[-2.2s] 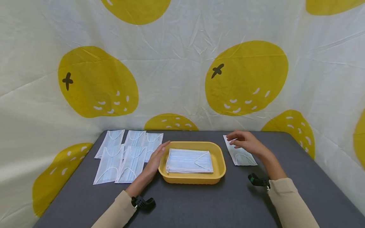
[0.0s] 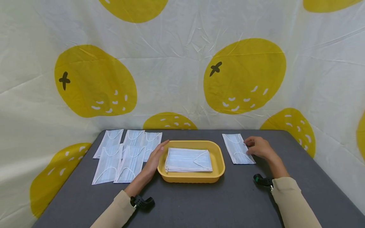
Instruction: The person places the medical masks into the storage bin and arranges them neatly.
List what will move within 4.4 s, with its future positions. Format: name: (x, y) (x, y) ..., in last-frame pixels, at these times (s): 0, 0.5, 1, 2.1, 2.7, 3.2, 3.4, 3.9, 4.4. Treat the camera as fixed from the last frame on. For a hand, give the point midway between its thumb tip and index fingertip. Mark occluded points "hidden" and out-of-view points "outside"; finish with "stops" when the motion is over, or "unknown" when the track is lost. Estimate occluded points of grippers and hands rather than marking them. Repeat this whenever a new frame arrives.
light blue medical mask: (238, 149) (240, 148) (242, 148) (243, 147) (242, 144) (242, 141) (241, 140) (238, 138) (234, 138)

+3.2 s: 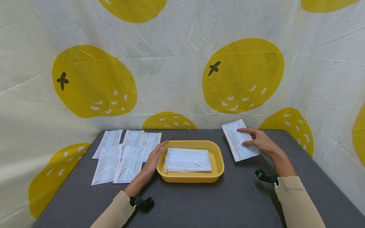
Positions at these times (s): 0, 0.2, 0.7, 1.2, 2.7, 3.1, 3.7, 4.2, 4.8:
light blue medical mask: (241, 140) (240, 139) (237, 137) (233, 137) (201, 148) (195, 154) (190, 156) stops
right hand: (243, 138) (242, 137) (240, 136) (236, 135) (203, 145) (197, 152) (192, 155) stops

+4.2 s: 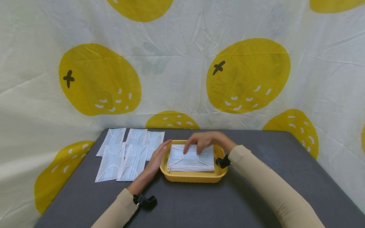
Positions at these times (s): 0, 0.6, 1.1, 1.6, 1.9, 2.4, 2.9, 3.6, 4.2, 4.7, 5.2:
right hand: (195, 154) (194, 152) (194, 150) (193, 148) (192, 149) (192, 148) (200, 140) (217, 139) (216, 142) (212, 143) (213, 142)

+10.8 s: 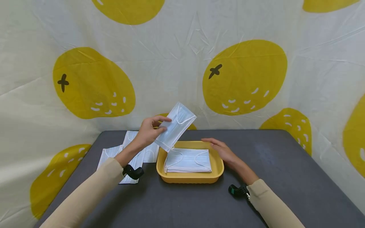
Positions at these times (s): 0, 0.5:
light blue medical mask: (175, 127) (185, 144)
left hand: (172, 126) (185, 139)

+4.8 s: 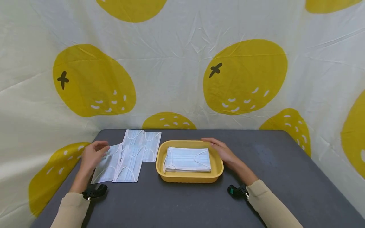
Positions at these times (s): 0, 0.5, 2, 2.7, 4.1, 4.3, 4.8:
light blue medical mask: (107, 164) (106, 164) (106, 163) (107, 163) (103, 159) (102, 158) (102, 153)
left hand: (111, 145) (101, 154) (101, 154) (108, 155) (106, 154) (104, 151) (105, 145)

